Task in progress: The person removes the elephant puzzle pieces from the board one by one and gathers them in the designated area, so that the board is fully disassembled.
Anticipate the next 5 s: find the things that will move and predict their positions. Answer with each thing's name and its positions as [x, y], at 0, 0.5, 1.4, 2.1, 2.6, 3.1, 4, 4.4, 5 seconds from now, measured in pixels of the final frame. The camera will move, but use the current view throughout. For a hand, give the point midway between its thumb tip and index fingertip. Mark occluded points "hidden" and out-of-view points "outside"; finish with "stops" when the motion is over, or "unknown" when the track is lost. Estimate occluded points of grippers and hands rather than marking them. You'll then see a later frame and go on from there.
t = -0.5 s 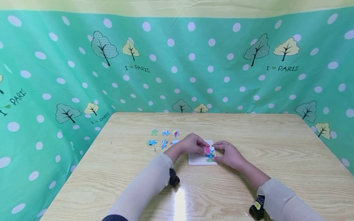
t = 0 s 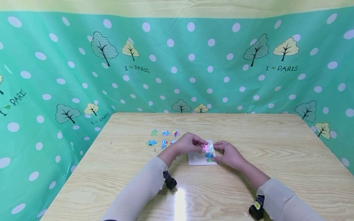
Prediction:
pink and blue puzzle piece: [209, 148] [204, 147] [189, 145] [173, 146] [163, 149] [161, 154] stops
left hand: [204, 149] [200, 148] [185, 146] [170, 148] [160, 150] [156, 155] [155, 154] [162, 154] [179, 154]

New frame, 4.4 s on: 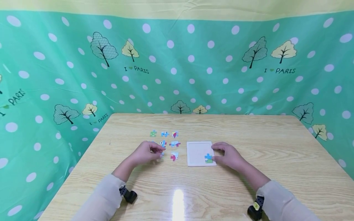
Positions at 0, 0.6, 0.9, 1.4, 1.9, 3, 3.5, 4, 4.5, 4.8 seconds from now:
blue and green corner puzzle piece: [209, 158] [209, 158] [209, 158] [209, 158] [209, 158] [209, 158] [208, 156] [201, 149] [190, 145] [181, 144]
left hand: [161, 155] [179, 155] [190, 157] [201, 157] [207, 159] [207, 159] [205, 155] [198, 148] [187, 144] [178, 144]

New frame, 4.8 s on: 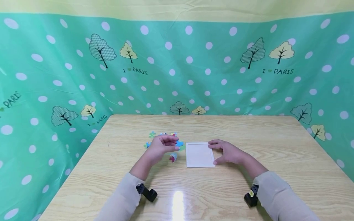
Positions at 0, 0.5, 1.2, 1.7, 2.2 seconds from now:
blue and green corner puzzle piece: [180, 145] [161, 146] [146, 149] [144, 154] [146, 156]
left hand: [176, 145] [157, 145] [141, 149] [140, 154] [141, 156]

